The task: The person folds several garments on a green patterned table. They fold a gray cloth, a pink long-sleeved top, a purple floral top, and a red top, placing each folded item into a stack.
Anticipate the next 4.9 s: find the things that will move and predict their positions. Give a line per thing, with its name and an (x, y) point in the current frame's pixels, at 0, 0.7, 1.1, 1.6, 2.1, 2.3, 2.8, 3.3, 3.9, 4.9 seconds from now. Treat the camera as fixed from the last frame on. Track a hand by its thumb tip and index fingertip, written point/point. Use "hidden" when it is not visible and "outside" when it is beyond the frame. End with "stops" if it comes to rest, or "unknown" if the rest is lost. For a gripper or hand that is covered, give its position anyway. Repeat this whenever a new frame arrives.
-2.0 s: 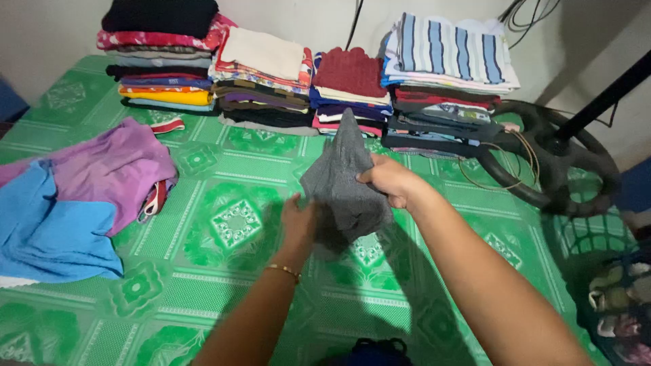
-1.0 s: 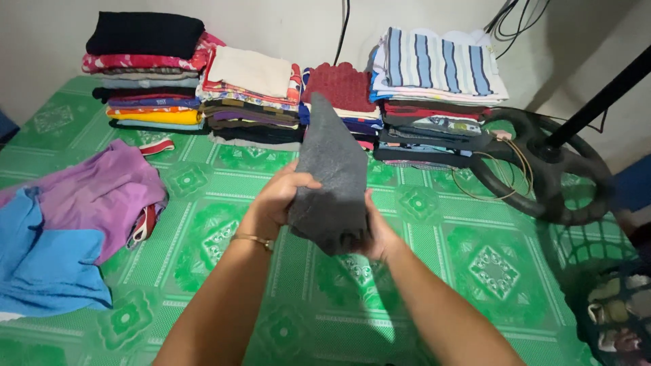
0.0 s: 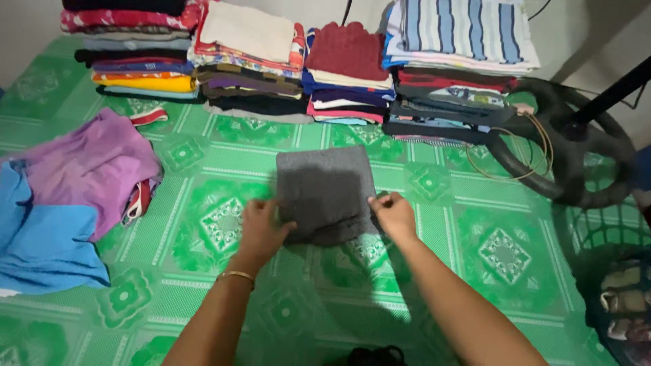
gray cloth: (325, 195) (332, 201) (332, 197) (336, 194) (340, 197) (343, 205) (340, 204) (359, 130) outside (451, 22)
left hand: (290, 223)/(278, 199) (292, 236)/(298, 215) (290, 236)/(296, 219) (292, 233)/(298, 218) (305, 211)/(292, 211) (308, 218)/(285, 207) (308, 204)/(309, 207) (311, 137)/(318, 121) outside (415, 27)/(412, 19)
right hand: (371, 201)/(381, 205) (369, 208)/(374, 212) (371, 216)/(390, 208) (371, 205)/(375, 205) (378, 214)/(381, 212) (383, 223)/(381, 218) (376, 199)/(370, 202) (414, 133)/(404, 113) outside (468, 11)/outside

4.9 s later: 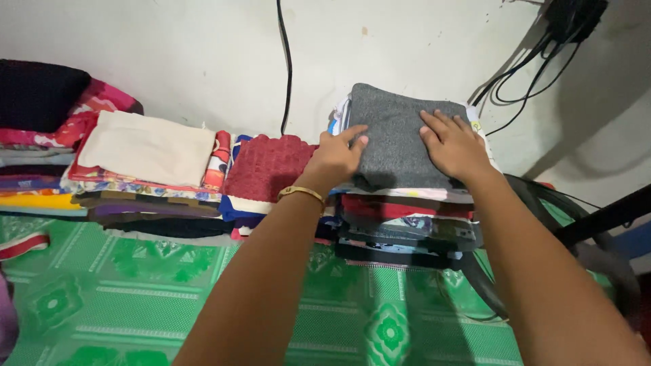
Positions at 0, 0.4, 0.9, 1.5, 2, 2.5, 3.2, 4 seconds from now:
gray cloth: (405, 138) (403, 138) (407, 140) (422, 101) stops
pink leggings: (6, 315) (6, 315) (6, 315) (6, 315) (6, 315) (6, 315) outside outside
left hand: (362, 144)/(360, 130) (348, 142)/(356, 125) (288, 162)/(299, 146) (188, 257)/(205, 233) outside/(88, 358) outside outside outside
right hand: (423, 131)/(424, 112) (425, 130)/(425, 114) (417, 131)/(422, 118) (284, 231)/(303, 199) (175, 349)/(191, 304) outside/(35, 358) outside outside

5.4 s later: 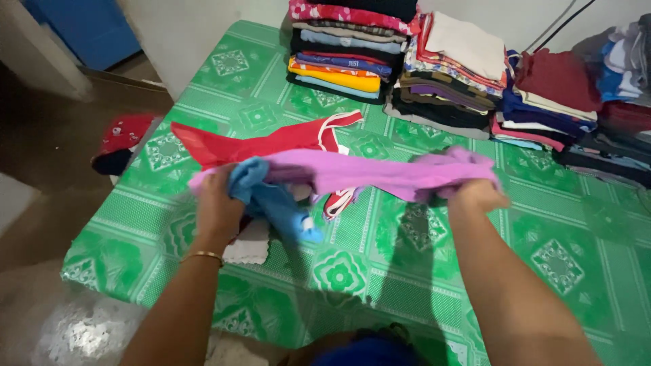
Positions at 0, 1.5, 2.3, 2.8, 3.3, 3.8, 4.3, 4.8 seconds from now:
pink leggings: (371, 173) (520, 218) (451, 217) (451, 210) (443, 232) (448, 231) (444, 227) (448, 231)
left hand: (246, 185)/(236, 164) (373, 228)/(375, 208) (464, 239)/(471, 212) (467, 250)/(465, 230) (412, 239)/(405, 234) (450, 248)/(428, 235) (416, 226)/(402, 236) (437, 249)/(433, 230)
right hand: (481, 160)/(496, 177) (602, 256)/(610, 240) (594, 262)/(592, 241) (590, 275)/(605, 243) outside (642, 288)/(645, 285) outside (605, 264)/(606, 242)

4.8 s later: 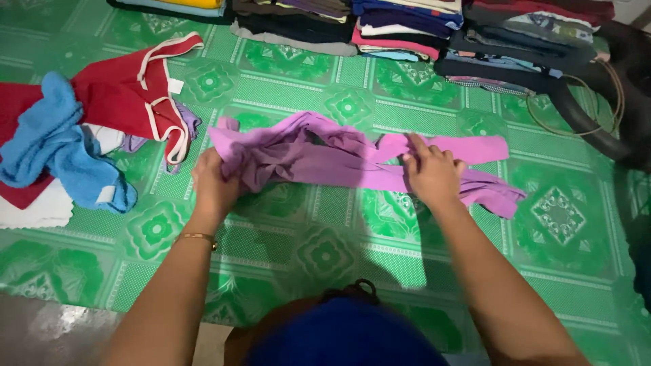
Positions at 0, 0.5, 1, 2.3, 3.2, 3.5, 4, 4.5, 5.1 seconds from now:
pink leggings: (325, 161) (331, 171) (329, 171) (326, 140) (331, 179) (331, 176) (326, 156) (323, 141) (323, 135)
left hand: (236, 171)/(222, 150) (219, 165)/(206, 151) (242, 153)/(240, 150) (221, 100)/(197, 52) (254, 178)/(243, 161) (236, 147)/(226, 130) (212, 113)/(202, 92) (225, 92)/(220, 91) (284, 146)/(285, 117)
right hand: (404, 160)/(409, 138) (464, 179)/(478, 179) (454, 171)/(468, 142) (489, 145)/(491, 139) (424, 176)/(426, 161) (420, 171)/(425, 159) (463, 113)/(463, 115) (453, 86)/(454, 87) (397, 144)/(399, 128)

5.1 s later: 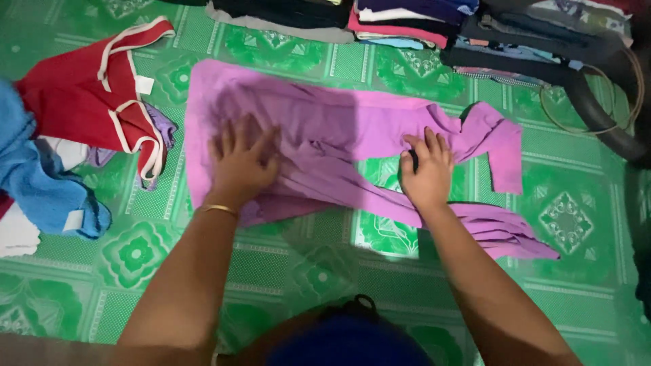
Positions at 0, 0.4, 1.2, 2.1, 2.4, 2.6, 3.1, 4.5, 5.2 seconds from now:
pink leggings: (320, 145) (309, 164) (309, 153) (323, 169) (324, 162) (331, 160) (337, 166) (331, 166) (339, 162)
left hand: (276, 160)/(276, 126) (245, 159)/(233, 132) (277, 127)/(264, 94) (317, 167)/(314, 135) (336, 200)/(341, 182) (344, 214)/(339, 194) (338, 199)/(336, 191) (317, 171)/(318, 168) (336, 181)/(340, 159)
right hand: (403, 155)/(406, 137) (402, 163)/(407, 151) (424, 142)/(419, 123) (465, 174)/(465, 165) (470, 184)/(477, 185) (472, 186)/(478, 181) (526, 176)/(538, 184) (531, 198)/(532, 180) (500, 178)/(520, 150)

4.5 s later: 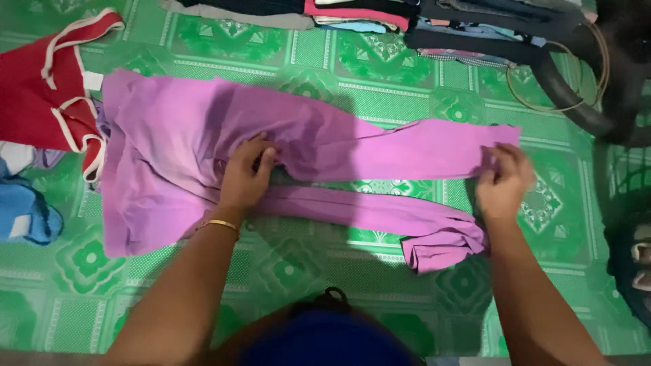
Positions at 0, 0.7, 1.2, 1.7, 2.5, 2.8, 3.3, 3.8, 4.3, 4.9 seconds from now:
pink leggings: (290, 147) (300, 143) (287, 152) (274, 141) (265, 118) (262, 131) (255, 137) (267, 156) (269, 154) (263, 151)
left hand: (273, 151)/(275, 149) (295, 162)/(298, 139) (246, 138)/(252, 115) (197, 128)/(185, 100) (183, 109)/(169, 78) (185, 135)/(178, 106) (178, 213)/(168, 202) (192, 231)/(179, 217) (182, 227)/(174, 219) (146, 214)/(147, 213)
right hand: (491, 170)/(490, 152) (462, 153)/(481, 124) (449, 140)/(473, 117) (399, 125)/(424, 99) (397, 109)/(416, 85) (394, 125)/(408, 102) (355, 210)/(366, 202) (403, 172)/(410, 168) (356, 238)/(357, 220) (372, 256)/(386, 230)

